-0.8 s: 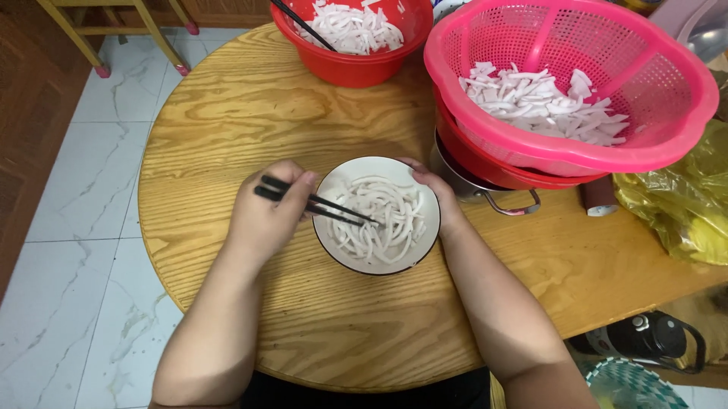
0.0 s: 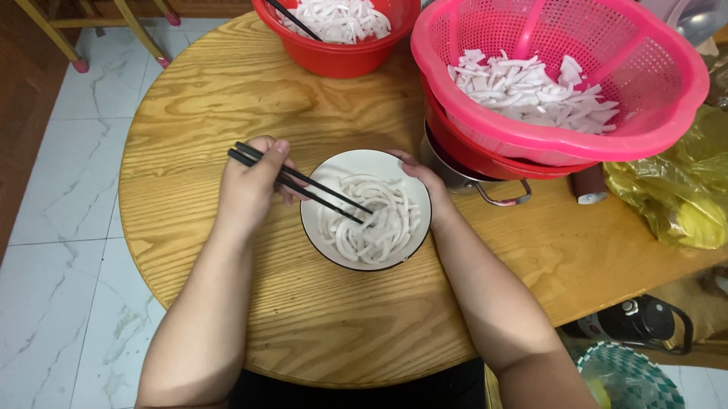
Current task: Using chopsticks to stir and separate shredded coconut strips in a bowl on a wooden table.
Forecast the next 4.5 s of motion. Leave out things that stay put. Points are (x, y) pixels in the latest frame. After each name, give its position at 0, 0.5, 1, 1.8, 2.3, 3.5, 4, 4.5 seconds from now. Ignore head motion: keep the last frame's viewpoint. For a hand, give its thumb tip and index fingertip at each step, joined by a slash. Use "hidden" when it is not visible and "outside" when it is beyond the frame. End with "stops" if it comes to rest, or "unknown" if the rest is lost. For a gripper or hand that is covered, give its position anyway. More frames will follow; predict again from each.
pair of black chopsticks: (300, 184) (286, 194) (290, 164) (325, 229) (269, 206) (271, 213) (317, 190) (312, 206)
white bowl with dark rim: (365, 210) (366, 208) (365, 206) (374, 233) stops
small portion of white coconut strips: (367, 218) (368, 215) (369, 223) (381, 240) (383, 239) (379, 243) (381, 243) (382, 238)
left hand: (283, 144)/(291, 165) (272, 157)/(274, 181) (280, 118)/(283, 145) (328, 194)/(322, 210) (260, 172)/(262, 193) (258, 171)/(265, 195) (313, 151)/(315, 171) (313, 173)/(312, 187)
right hand: (407, 167)/(388, 149) (409, 166)/(389, 148) (405, 163)/(388, 147) (399, 173)/(382, 163) (395, 175)/(379, 164) stops

